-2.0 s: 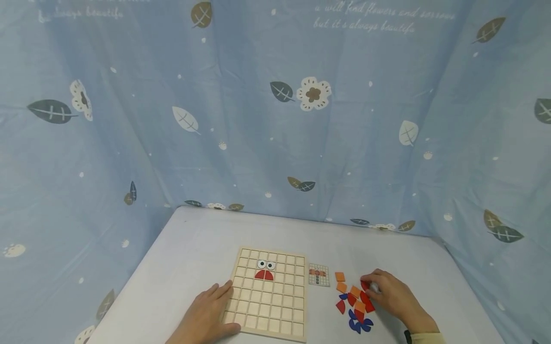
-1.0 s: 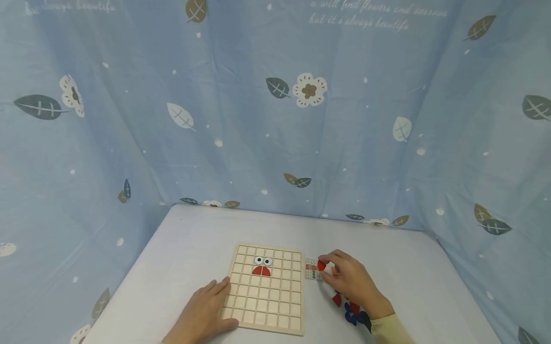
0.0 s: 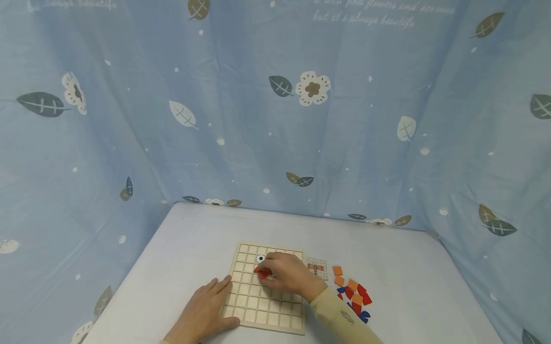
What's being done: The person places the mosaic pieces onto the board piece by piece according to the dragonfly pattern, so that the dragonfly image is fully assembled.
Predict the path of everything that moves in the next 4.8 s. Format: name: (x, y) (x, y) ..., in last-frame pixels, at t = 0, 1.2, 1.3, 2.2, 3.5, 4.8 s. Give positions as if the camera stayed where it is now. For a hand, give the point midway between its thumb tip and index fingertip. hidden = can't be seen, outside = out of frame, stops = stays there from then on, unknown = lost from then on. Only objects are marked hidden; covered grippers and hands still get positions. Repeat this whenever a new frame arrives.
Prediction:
right hand: (257, 278) (251, 282) (251, 282) (254, 282) (332, 278) (368, 310)

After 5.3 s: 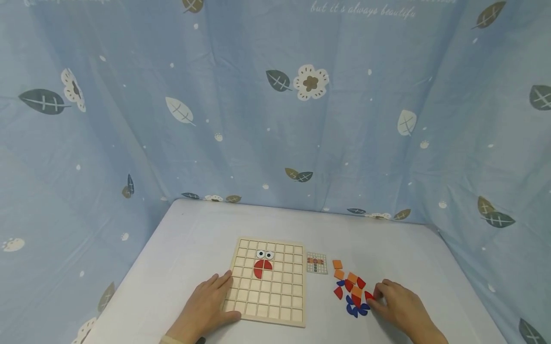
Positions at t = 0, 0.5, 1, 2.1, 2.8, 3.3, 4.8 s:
red quarter-circle mosaic piece: (368, 296) (369, 298) (370, 297) (370, 298) (368, 299) (367, 298) (313, 273)
right hand: (372, 308) (369, 307) (369, 307) (370, 307) (368, 307) (367, 308) (311, 279)

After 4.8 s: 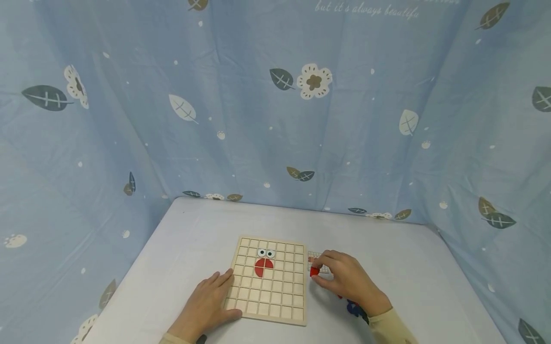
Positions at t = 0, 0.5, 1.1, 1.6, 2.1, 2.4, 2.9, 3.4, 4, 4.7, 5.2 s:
red quarter-circle mosaic piece: (314, 271) (290, 267) (270, 270) stops
right hand: (312, 278) (287, 272) (266, 274) stops

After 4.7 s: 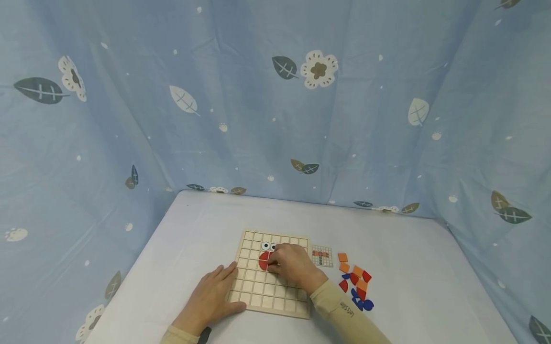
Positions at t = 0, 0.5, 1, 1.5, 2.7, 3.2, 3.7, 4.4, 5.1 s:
orange square mosaic piece: (343, 257) (343, 257) (343, 257) hidden (344, 256) (328, 249) (299, 252) (284, 260) (284, 259)
right hand: (265, 270) (266, 270) (284, 260) (330, 257) (342, 262) (326, 254) (297, 256) (281, 265) (280, 264)

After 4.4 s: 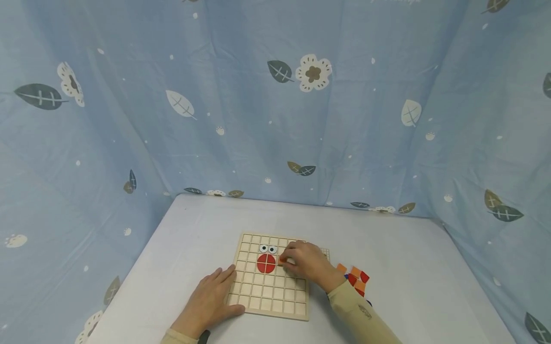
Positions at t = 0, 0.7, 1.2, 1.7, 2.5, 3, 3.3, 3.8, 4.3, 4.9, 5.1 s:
orange square mosaic piece: (341, 269) (341, 269) (341, 269) (341, 269) (341, 269) (341, 269) (341, 267) (341, 266) (341, 264) (339, 260) (333, 255)
right hand: (279, 266) (279, 266) (278, 266) (285, 263) (317, 262) (335, 271) (337, 273) (337, 271) (338, 269) (337, 264) (331, 259)

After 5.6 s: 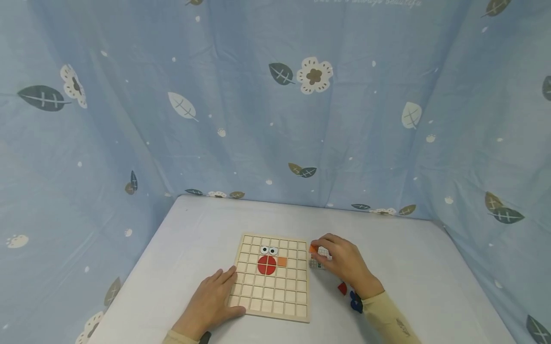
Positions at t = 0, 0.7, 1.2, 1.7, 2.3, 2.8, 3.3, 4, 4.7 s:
orange square mosaic piece: (313, 249) (289, 258) (283, 270) stops
right hand: (311, 254) (286, 262) (278, 273) (277, 274) (276, 275) (279, 273) (303, 268) (345, 271) (354, 278)

